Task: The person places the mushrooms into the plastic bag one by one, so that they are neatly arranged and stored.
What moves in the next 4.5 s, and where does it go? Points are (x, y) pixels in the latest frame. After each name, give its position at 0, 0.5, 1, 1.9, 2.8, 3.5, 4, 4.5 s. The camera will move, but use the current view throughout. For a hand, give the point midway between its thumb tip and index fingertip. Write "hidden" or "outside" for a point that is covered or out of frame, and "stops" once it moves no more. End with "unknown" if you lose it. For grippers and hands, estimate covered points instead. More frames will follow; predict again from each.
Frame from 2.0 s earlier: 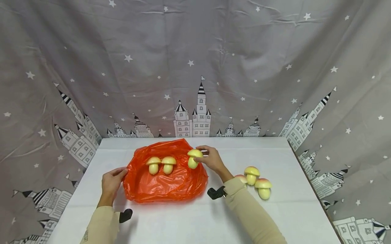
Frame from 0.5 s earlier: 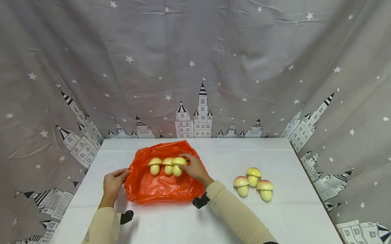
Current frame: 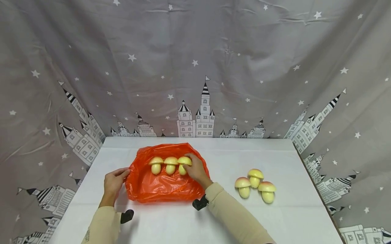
right hand: (177, 160) (178, 161) (179, 160) (178, 162) (201, 161) (224, 163) (239, 167) (247, 170)

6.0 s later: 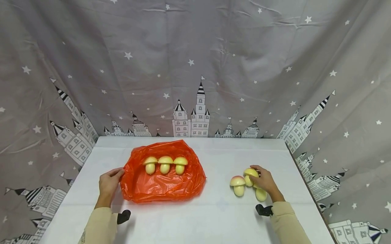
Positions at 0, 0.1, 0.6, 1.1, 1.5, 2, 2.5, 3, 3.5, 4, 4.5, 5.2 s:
yellow toy mushroom: (250, 176) (250, 176) (251, 173) (248, 168) (241, 165) (230, 164) (221, 164) (210, 163) (199, 163) (188, 165) (178, 168) (167, 169)
right hand: (243, 171) (243, 171) (244, 167) (241, 163) (234, 160) (222, 159) (213, 159) (203, 159) (192, 158) (181, 160) (171, 163) (160, 164)

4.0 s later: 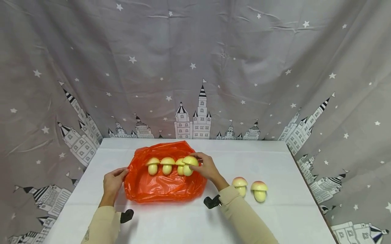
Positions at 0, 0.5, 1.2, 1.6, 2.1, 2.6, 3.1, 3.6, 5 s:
yellow toy mushroom: (189, 165) (180, 167) (169, 169) (163, 170) (156, 175) (153, 180) (151, 183) stops
right hand: (183, 160) (173, 164) (163, 165) (157, 165) (149, 171) (145, 176) (143, 179) (144, 179) (182, 169)

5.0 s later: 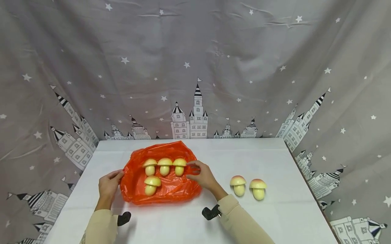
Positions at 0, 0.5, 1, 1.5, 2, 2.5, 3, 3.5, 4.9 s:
yellow toy mushroom with pink-tipped cap: (238, 185) (238, 185) (238, 185) (236, 185) (235, 185) (234, 184) (232, 183) (229, 182) (213, 177)
right hand: (179, 170) (205, 168) (221, 172) (221, 176) (220, 179) (220, 178) (221, 176) (222, 176) (206, 172)

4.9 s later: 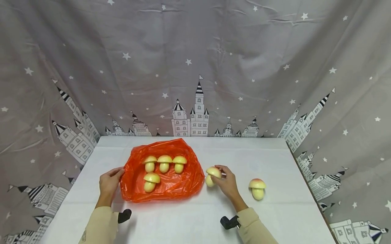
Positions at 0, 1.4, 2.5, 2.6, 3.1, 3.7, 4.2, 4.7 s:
yellow toy mushroom: (151, 182) (151, 182) (151, 182) (151, 182) (151, 182) (148, 181) (143, 180) (143, 181)
yellow toy mushroom with pink-tipped cap: (213, 176) (193, 170) (175, 172) (174, 173) (169, 177) (164, 180) (161, 179) (159, 180)
right hand: (206, 171) (187, 165) (169, 167) (168, 168) (162, 172) (158, 175) (155, 175) (154, 176)

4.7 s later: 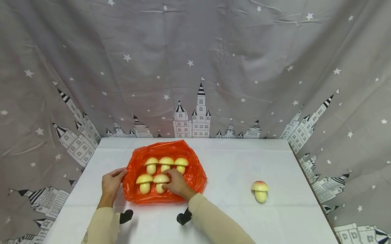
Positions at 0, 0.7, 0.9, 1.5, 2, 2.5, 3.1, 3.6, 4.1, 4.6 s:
yellow toy mushroom with pink-tipped cap: (260, 190) (260, 190) (260, 190) (260, 190) (260, 190) (260, 190) (259, 191) (257, 189) (253, 188) (247, 186)
right hand: (156, 179) (174, 170) (183, 169) (213, 166) (236, 170) (245, 181) (244, 184) (249, 183) (246, 181) (241, 180)

